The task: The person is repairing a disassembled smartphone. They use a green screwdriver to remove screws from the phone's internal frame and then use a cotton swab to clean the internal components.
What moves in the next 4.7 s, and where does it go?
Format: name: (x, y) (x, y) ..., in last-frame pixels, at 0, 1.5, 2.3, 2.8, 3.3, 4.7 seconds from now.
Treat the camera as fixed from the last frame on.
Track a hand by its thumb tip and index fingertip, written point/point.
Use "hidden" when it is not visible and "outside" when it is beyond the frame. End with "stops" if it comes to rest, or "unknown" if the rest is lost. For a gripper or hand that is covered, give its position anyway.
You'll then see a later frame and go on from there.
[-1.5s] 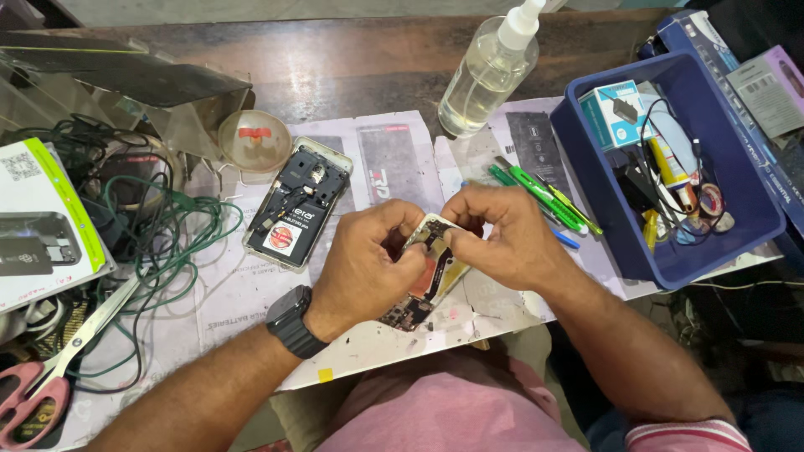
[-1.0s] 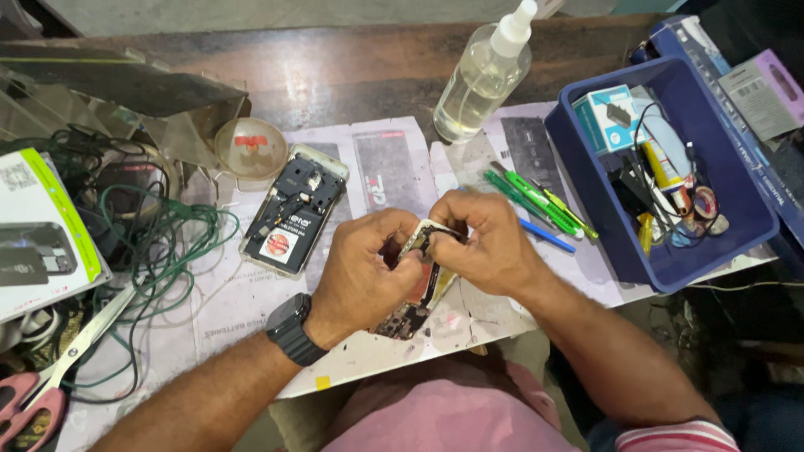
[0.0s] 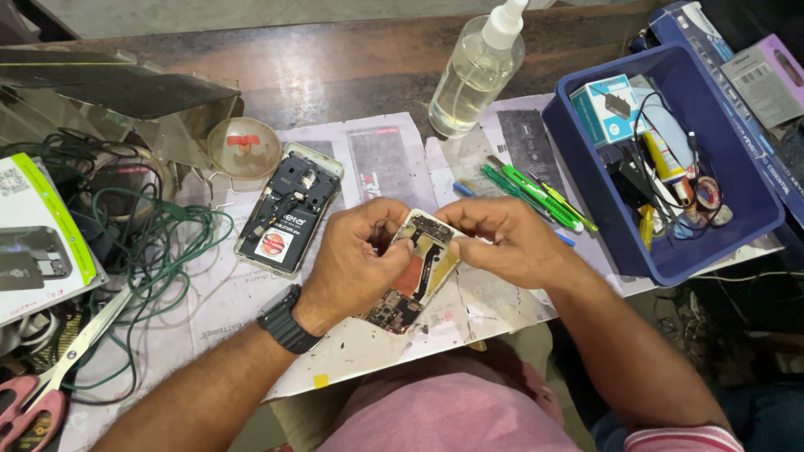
open phone chassis with exposed circuit board: (413, 271) (430, 283) (434, 279) stops
left hand: (407, 242)/(413, 229) (402, 222)/(409, 198) (420, 277)/(413, 270) (417, 262)/(406, 251) (429, 249)/(401, 248) (426, 246)/(398, 258)
right hand: (452, 247)/(428, 229) (471, 248)/(460, 247) (468, 244)/(481, 249) (308, 378)/(333, 329) (314, 364)/(337, 330) (318, 365)/(338, 327)

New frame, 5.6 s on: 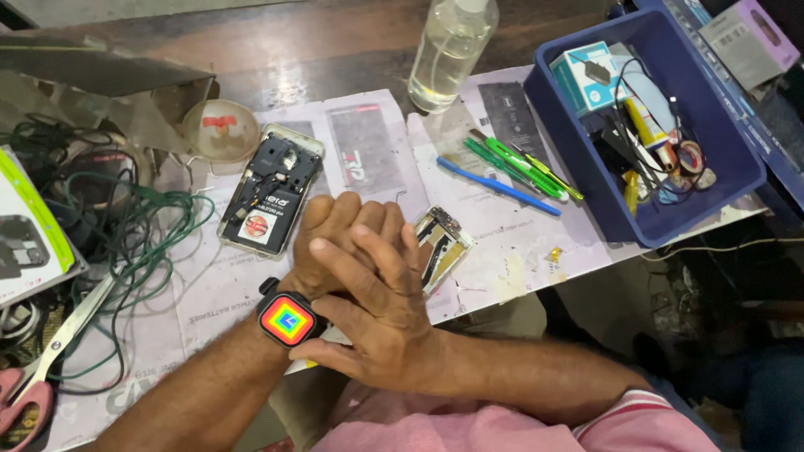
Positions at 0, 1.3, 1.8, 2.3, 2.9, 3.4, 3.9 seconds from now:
open phone chassis with exposed circuit board: (430, 254) (412, 272) (423, 259) (422, 253) (429, 252) stops
left hand: (408, 220)/(384, 232) (387, 213)/(376, 211) (407, 253)/(403, 216) (405, 257)/(410, 221) (402, 254)/(409, 226) (406, 258)/(412, 236) (407, 258)/(412, 236)
right hand: (293, 351)/(319, 305) (461, 278)/(416, 228) (467, 276)/(440, 223) (464, 269)/(452, 216) (488, 234)/(503, 191) (478, 224)/(465, 203) (481, 241)/(481, 171)

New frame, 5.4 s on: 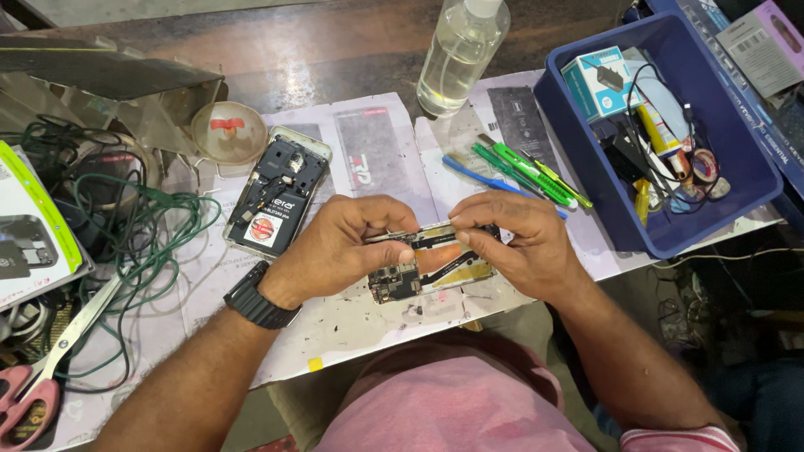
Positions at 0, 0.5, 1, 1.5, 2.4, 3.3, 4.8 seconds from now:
open phone chassis with exposed circuit board: (432, 261) (431, 262) (440, 264) (440, 271) (438, 272) (399, 278) (402, 283)
left hand: (409, 258)/(416, 236) (410, 262)/(415, 230) (410, 263)/(419, 240) (410, 268)/(423, 244) (419, 281)/(425, 238) (398, 242)/(401, 242) (394, 237)/(402, 241)
right hand: (465, 236)/(457, 221) (459, 235)/(457, 220) (520, 219)/(493, 211) (524, 241)/(499, 227) (483, 258)/(475, 205) (428, 240)/(403, 206) (426, 226)/(407, 215)

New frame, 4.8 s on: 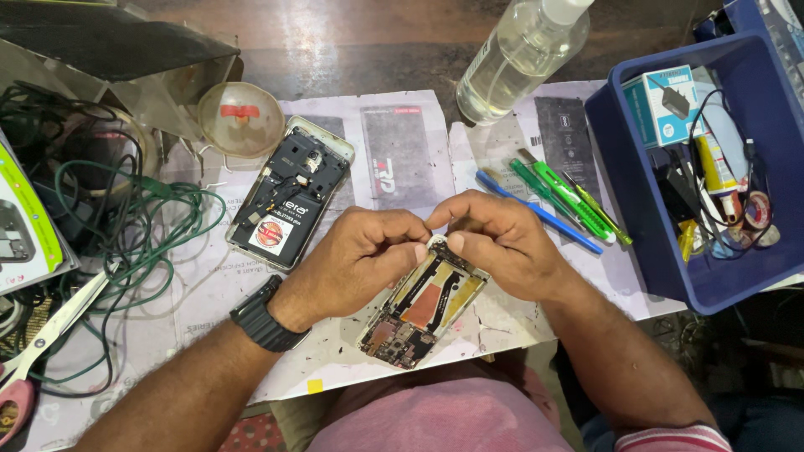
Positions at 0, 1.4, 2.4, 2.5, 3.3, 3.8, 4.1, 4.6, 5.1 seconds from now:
open phone chassis with exposed circuit board: (422, 303) (422, 295) (427, 286) (427, 286) stops
left hand: (420, 253)/(427, 257) (418, 239)/(416, 241) (421, 251)/(419, 240) (421, 251)/(419, 242) (417, 254)/(422, 243) (418, 255)/(424, 243) stops
right hand: (455, 241)/(435, 226) (445, 255)/(434, 234) (455, 248)/(450, 231) stops

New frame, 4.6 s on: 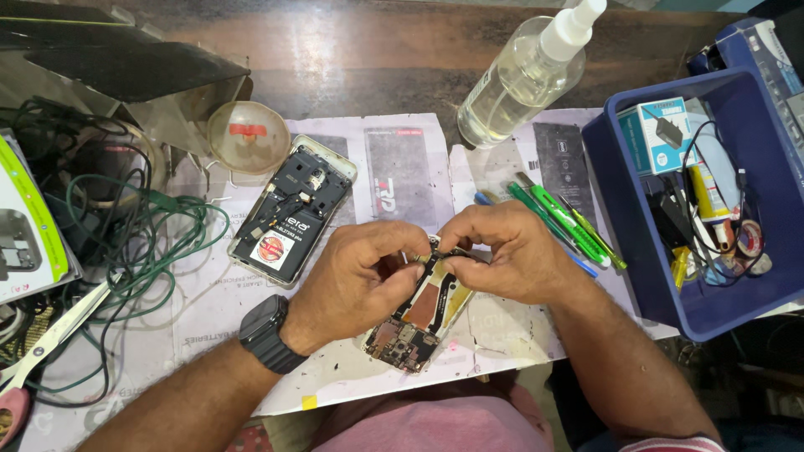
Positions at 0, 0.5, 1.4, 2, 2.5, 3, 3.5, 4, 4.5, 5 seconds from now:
open phone chassis with exposed circuit board: (421, 305) (421, 306) (411, 317) (407, 318) (406, 321) (406, 322) (403, 322) (414, 318) stops
left hand: (417, 272)/(423, 254) (417, 273)/(427, 254) (417, 259)/(420, 256) (411, 261)/(411, 259) (409, 261)/(410, 259) (409, 259)/(407, 258) (408, 259)/(405, 262) (419, 265)/(416, 262) stops
right hand: (451, 266)/(445, 252) (452, 267)/(443, 253) (441, 276)/(431, 256) (432, 280)/(430, 250) (428, 281)/(427, 254) (428, 281)/(428, 255) (428, 281)/(428, 255) (444, 286)/(431, 249) (445, 292)/(428, 255) (445, 288)/(432, 256)

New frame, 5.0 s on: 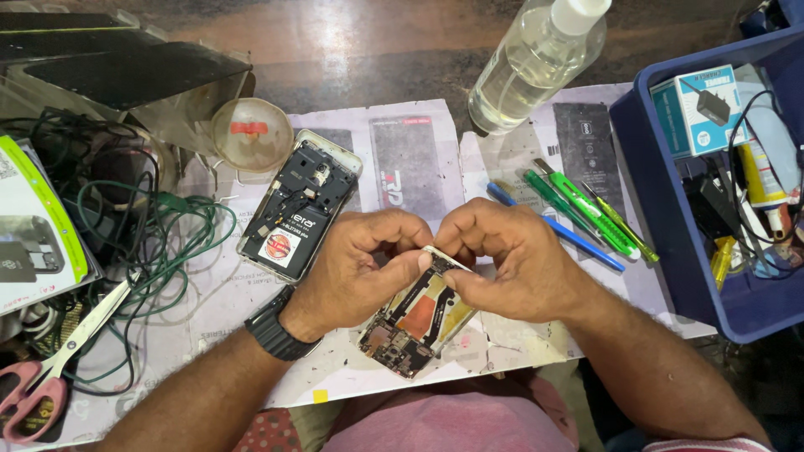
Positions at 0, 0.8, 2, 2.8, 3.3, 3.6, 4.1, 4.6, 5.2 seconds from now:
left hand: (426, 259)/(425, 254) (433, 258)/(430, 252) (427, 262)/(426, 257) (423, 262)/(418, 259) (423, 263)/(417, 262) (426, 264)/(417, 260) (420, 273)/(409, 258) (420, 270)/(415, 258) (418, 258)/(420, 264)
right hand: (453, 280)/(439, 247) (448, 264)/(446, 247) (456, 275)/(440, 243) (451, 278)/(436, 248) (447, 277)/(433, 250) (443, 267)/(437, 249) (448, 260)/(447, 240) stops

